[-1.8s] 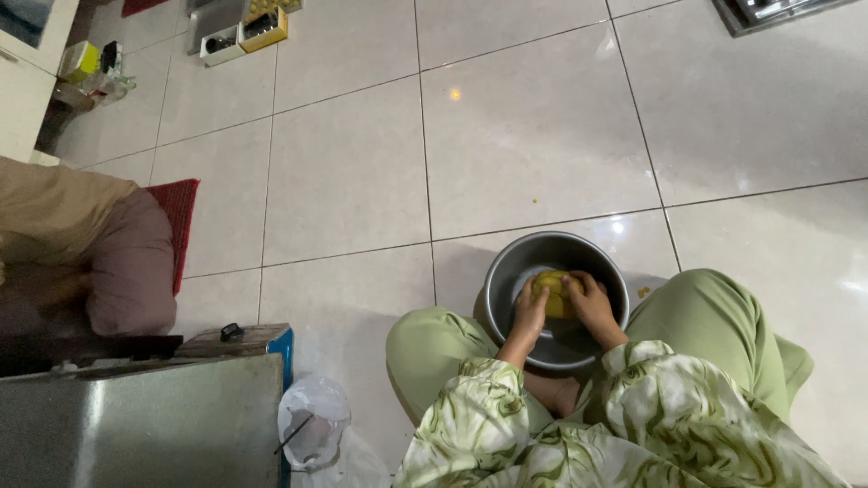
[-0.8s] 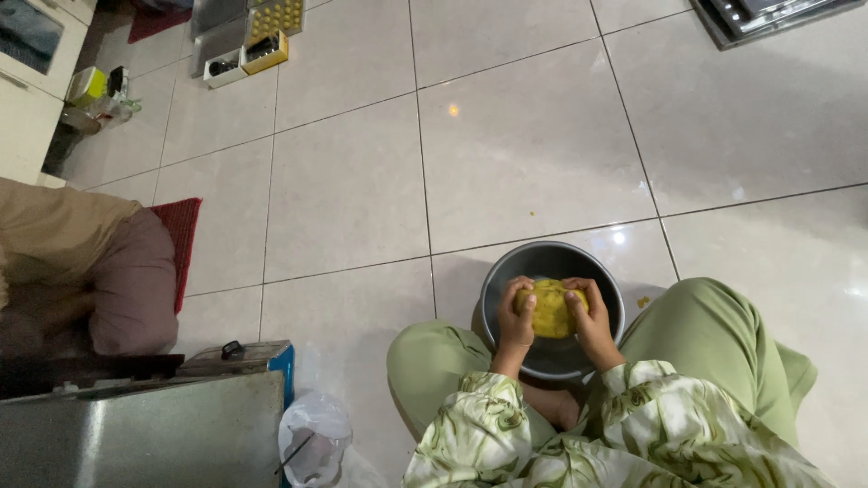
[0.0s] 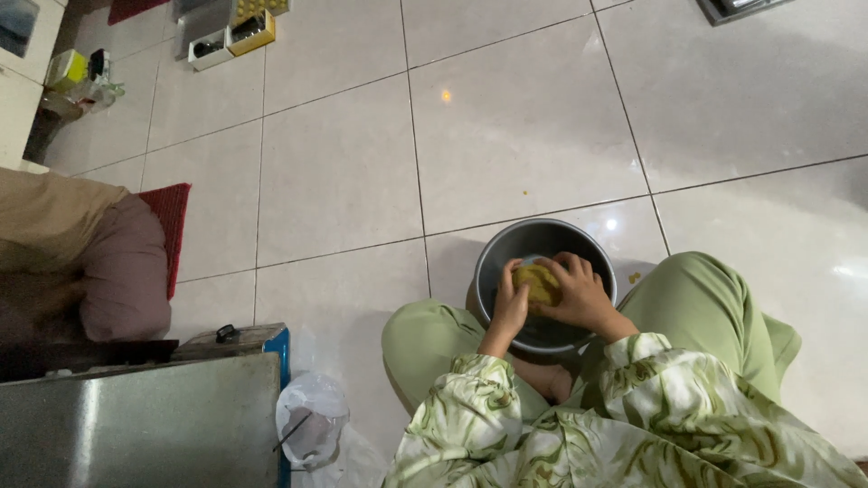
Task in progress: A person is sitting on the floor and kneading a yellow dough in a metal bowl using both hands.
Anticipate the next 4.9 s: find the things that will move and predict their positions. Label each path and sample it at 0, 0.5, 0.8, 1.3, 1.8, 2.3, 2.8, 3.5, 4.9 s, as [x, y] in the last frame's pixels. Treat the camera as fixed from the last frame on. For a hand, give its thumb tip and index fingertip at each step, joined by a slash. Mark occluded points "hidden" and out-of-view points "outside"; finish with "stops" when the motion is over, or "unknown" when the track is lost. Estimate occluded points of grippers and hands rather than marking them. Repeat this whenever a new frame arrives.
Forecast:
left hand: [527, 281]/[521, 258] [513, 269]/[509, 263] [510, 275]/[520, 276] [507, 266]/[493, 261] [553, 301]/[548, 284] [552, 287]/[550, 273] [563, 293]/[558, 280] [555, 297]/[564, 275] [552, 296]/[540, 272]
right hand: [537, 310]/[538, 260] [531, 318]/[526, 265] [538, 318]/[533, 270] [540, 298]/[543, 262] [579, 269]/[577, 246] [591, 254]/[596, 241] [579, 260]/[587, 247] stops

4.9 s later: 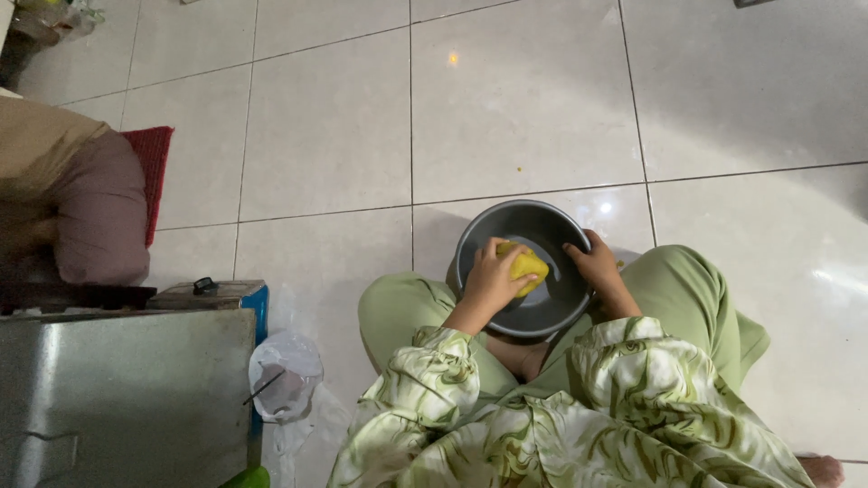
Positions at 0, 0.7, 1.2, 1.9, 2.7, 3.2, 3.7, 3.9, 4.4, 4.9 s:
left hand: [533, 279]/[524, 253] [539, 283]/[528, 258] [532, 284]/[525, 259] [509, 301]/[513, 263] [467, 251]/[463, 218] [461, 253]/[462, 227] stops
right hand: [563, 246]/[573, 234] [565, 246]/[574, 234] [572, 243]/[574, 222] [516, 312]/[519, 261] [516, 291]/[516, 249] [517, 297]/[514, 255] [517, 282]/[521, 243] [529, 282]/[527, 238] [522, 285]/[524, 243] [536, 276]/[531, 237]

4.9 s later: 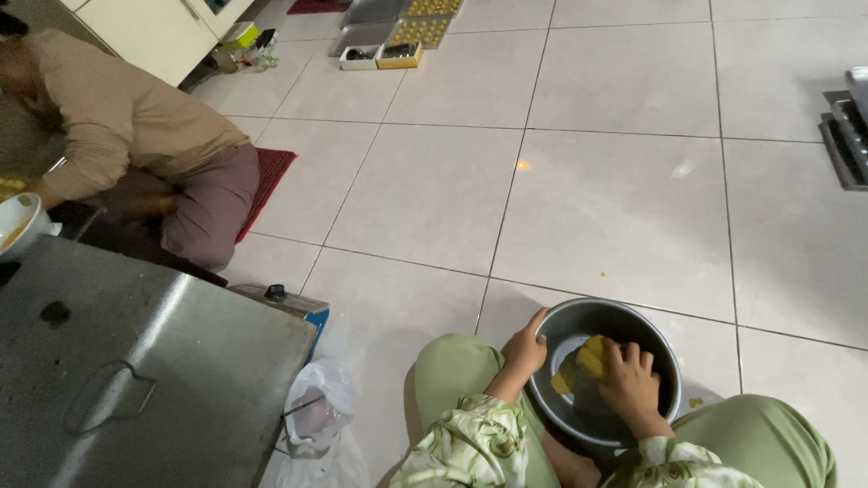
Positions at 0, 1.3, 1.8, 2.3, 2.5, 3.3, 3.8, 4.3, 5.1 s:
left hand: [538, 339]/[544, 309] [543, 336]/[546, 310] [544, 336]/[546, 309] [542, 335]/[544, 308] [543, 334]/[546, 307] [550, 323]/[559, 294] [555, 320]/[568, 291] [555, 325]/[561, 294] [549, 338]/[561, 302]
right hand: [606, 381]/[609, 340] [585, 387]/[595, 339] [589, 400]/[601, 353] [601, 379]/[603, 340] [595, 387]/[609, 351] [568, 387]/[604, 353] [575, 394]/[601, 346] [588, 393]/[602, 335] [587, 372]/[590, 329]

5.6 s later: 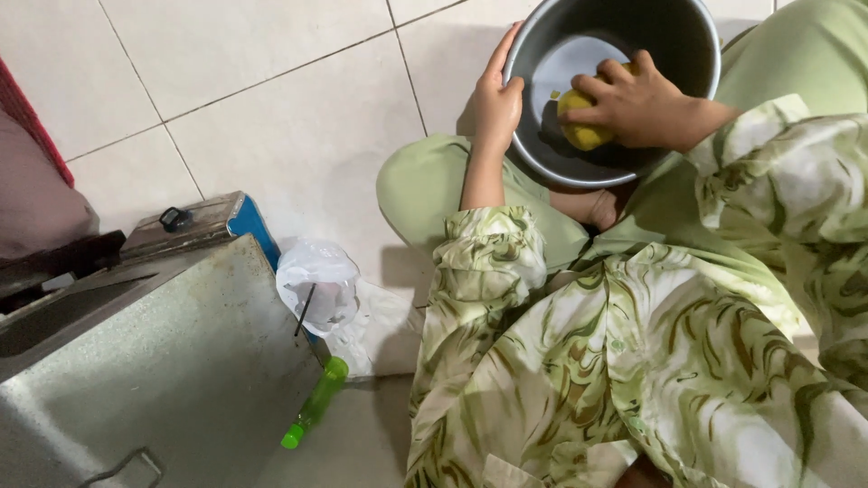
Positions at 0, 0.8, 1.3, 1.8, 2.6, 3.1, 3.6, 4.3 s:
yellow dough: [587, 115] [576, 66] [570, 81] [619, 86] [622, 85] [698, 74] [655, 90] [710, 121]
left hand: [514, 91]/[515, 25] [519, 104]/[513, 35] [515, 105]/[514, 38] [575, 88]/[579, 34] [555, 64]/[570, 63] [629, 74]/[646, 41] [651, 84]/[634, 63] [678, 156]/[662, 120]
right hand: [620, 121]/[567, 113] [588, 101]/[574, 38] [582, 111]/[556, 54] [621, 113]/[652, 17] [685, 67]/[662, 32] [748, 92]/[746, 43] [739, 48]/[680, 30] [791, 100]/outside

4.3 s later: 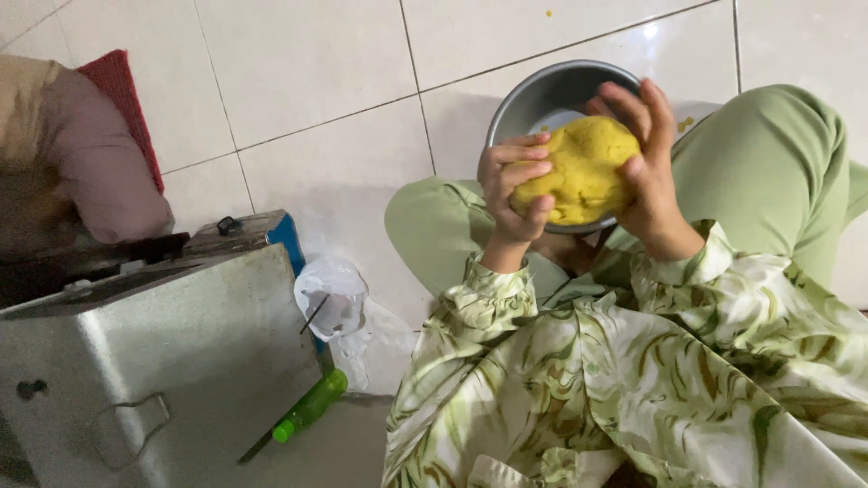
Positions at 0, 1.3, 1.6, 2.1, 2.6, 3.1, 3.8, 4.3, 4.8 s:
yellow dough: [578, 171] [556, 144] [561, 147] [552, 162] [549, 138] [559, 141] [559, 135] [550, 131] [549, 152]
metal bowl: [575, 145] [582, 144] [586, 143] [583, 149] [588, 142] stops
left hand: [552, 193]/[548, 168] [497, 141]/[494, 108] [505, 138]/[497, 111] [503, 140]/[496, 107] [506, 140]/[497, 104] [507, 150]/[490, 106] [501, 159]/[489, 111] [497, 156]/[487, 109] [503, 151]/[494, 103]
right hand: [628, 160]/[644, 81] [546, 162]/[519, 138] [547, 176]/[544, 125] [537, 178]/[523, 157] [549, 164]/[552, 121] [544, 168]/[544, 121] [564, 160]/[555, 112] [553, 154]/[559, 120] [543, 185]/[541, 132]

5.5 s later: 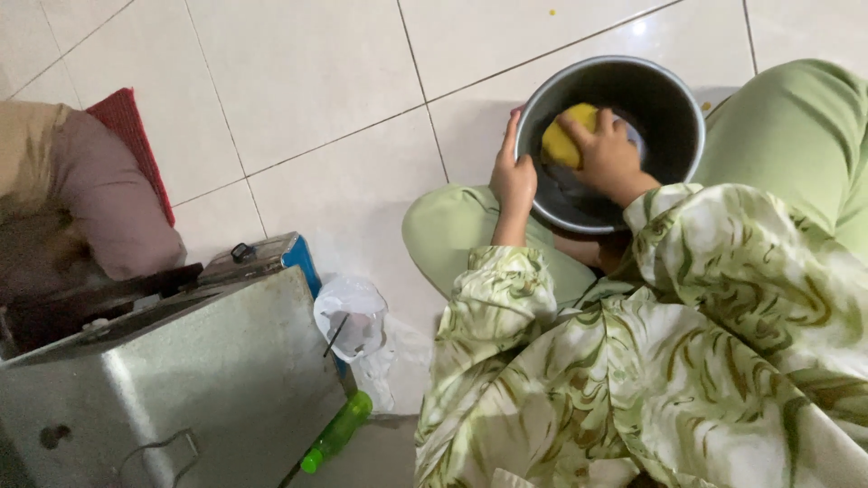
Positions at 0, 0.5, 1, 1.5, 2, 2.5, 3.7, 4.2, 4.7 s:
yellow dough: [571, 136] [584, 149] [592, 149] [601, 157] [568, 160] [588, 157] [587, 151] [605, 150] [591, 169]
metal bowl: [609, 145] [604, 152] [602, 153] [599, 157] stops
left hand: [521, 158]/[517, 113] [525, 173]/[510, 127] [625, 158]/[635, 142] [603, 181]/[619, 127] [621, 152]/[628, 138] [608, 160]/[597, 143] [624, 170]/[613, 109] [625, 177]/[621, 125] [615, 193]/[613, 153]
right hand: [575, 171]/[566, 117] [599, 178]/[575, 133] [655, 113]/[657, 75] [655, 107]/[647, 78] [645, 108]/[634, 81] [644, 109]/[635, 78] [636, 107]/[637, 77] stops

